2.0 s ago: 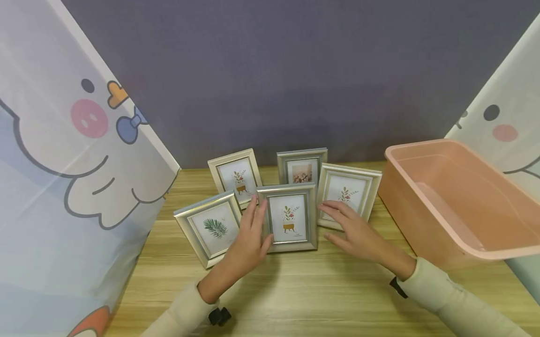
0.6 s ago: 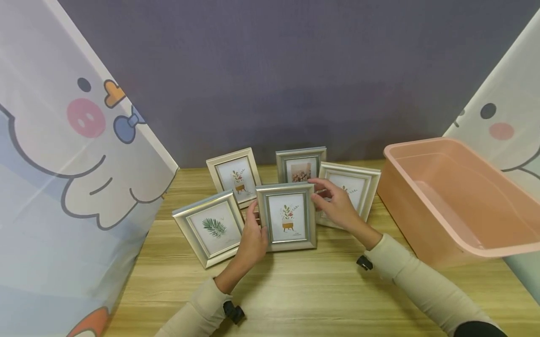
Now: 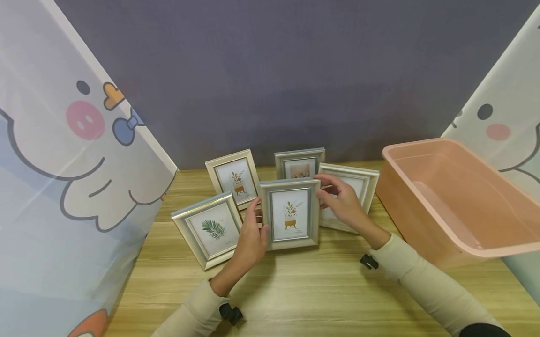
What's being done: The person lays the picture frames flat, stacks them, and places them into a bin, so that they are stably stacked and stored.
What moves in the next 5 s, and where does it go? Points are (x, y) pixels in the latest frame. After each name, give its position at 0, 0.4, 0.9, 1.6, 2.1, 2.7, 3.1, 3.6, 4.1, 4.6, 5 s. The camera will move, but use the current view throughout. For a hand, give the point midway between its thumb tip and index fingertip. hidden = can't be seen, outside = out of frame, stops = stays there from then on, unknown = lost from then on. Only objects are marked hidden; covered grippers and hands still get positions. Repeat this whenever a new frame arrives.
silver-gray frame with potted plant print: (289, 214) (296, 213) (298, 214) (296, 223) (294, 223) (298, 223) (302, 223) (306, 224) (309, 228) (310, 233) (311, 232)
left hand: (261, 213) (271, 210) (278, 207) (286, 210) (294, 216) (293, 213) (279, 214) (273, 212) stops
right hand: (316, 185) (328, 189) (334, 200) (330, 205) (327, 215) (331, 215) (338, 214) (347, 216) (350, 220) (353, 223) (354, 223)

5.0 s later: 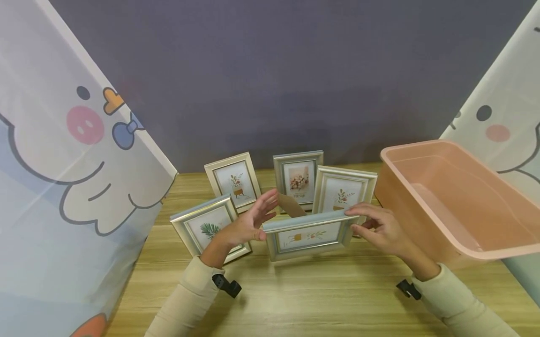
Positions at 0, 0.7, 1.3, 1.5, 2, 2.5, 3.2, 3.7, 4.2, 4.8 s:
silver-gray frame with potted plant print: (309, 235) (310, 227) (309, 228) (309, 231) (309, 247) (310, 263) (309, 271) stops
left hand: (268, 212) (272, 211) (272, 217) (272, 217) (274, 224) (277, 236) (279, 245) (280, 248) stops
right hand: (352, 225) (351, 221) (349, 219) (348, 218) (342, 224) (339, 238) (337, 248) stops

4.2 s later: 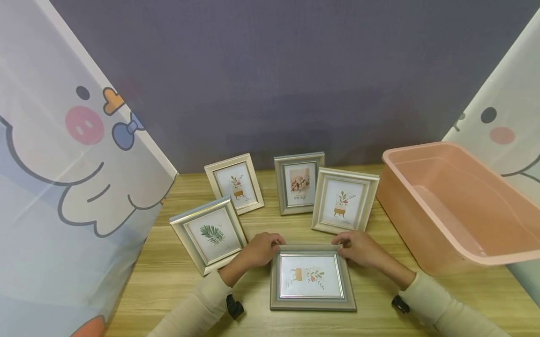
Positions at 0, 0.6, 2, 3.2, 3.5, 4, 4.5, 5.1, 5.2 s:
gold frame with green leaf print: (211, 234) (211, 234) (211, 234) (211, 234) (211, 234) (212, 234) (211, 233) (215, 226) (218, 224)
left hand: (282, 251) (282, 251) (213, 201) (177, 232) (183, 240) (188, 251) (188, 248) (185, 237) (187, 232)
right hand: (337, 253) (337, 254) (296, 222) (237, 212) (230, 210) (227, 210) (227, 209) (239, 206) (243, 205)

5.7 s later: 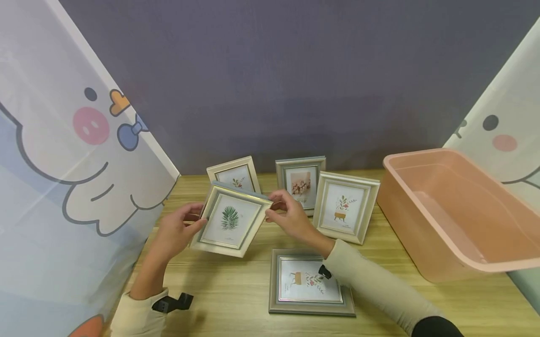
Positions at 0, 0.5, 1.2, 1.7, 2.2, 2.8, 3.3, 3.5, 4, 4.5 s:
gold frame with green leaf print: (230, 219) (242, 216) (253, 218) (259, 221) (264, 221) (270, 222) (276, 221) (279, 221) stops
left hand: (201, 215) (219, 205) (247, 204) (256, 208) (263, 207) (261, 210) (244, 211) (241, 211) (241, 205) (244, 200)
right hand: (266, 209) (284, 219) (293, 238) (294, 220) (294, 211) (299, 211) (310, 211) (313, 211) (316, 214) (320, 216)

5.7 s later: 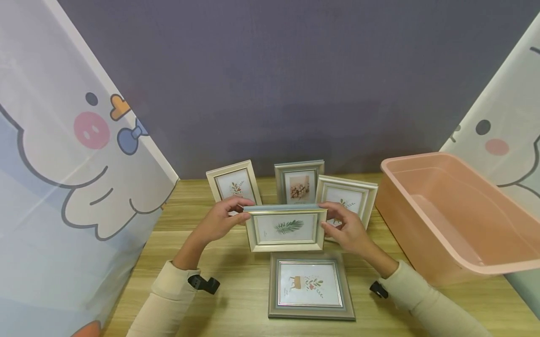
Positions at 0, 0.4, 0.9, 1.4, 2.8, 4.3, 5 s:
gold frame with green leaf print: (286, 227) (291, 237) (301, 258) (306, 274) (309, 280) stops
left hand: (250, 214) (257, 217) (268, 232) (275, 247) (277, 251) (308, 204) (319, 201)
right hand: (322, 218) (326, 219) (332, 232) (335, 249) (337, 255) (376, 188) (375, 190)

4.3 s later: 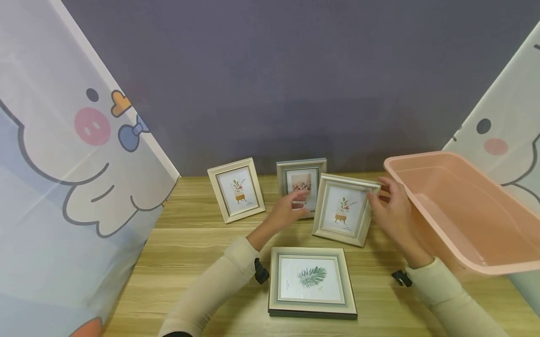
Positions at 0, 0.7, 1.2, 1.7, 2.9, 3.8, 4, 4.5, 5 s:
champagne frame with potted plant print: (343, 209) (343, 209) (343, 209) (344, 208) (347, 208) (347, 205) (343, 205) (333, 203) (318, 201)
left hand: (311, 202) (321, 199) (321, 199) (321, 198) (323, 197) (323, 194) (320, 192) (316, 186) (312, 179)
right hand: (379, 186) (378, 188) (377, 189) (378, 188) (384, 184) (388, 182) (385, 185) (376, 194) (362, 211)

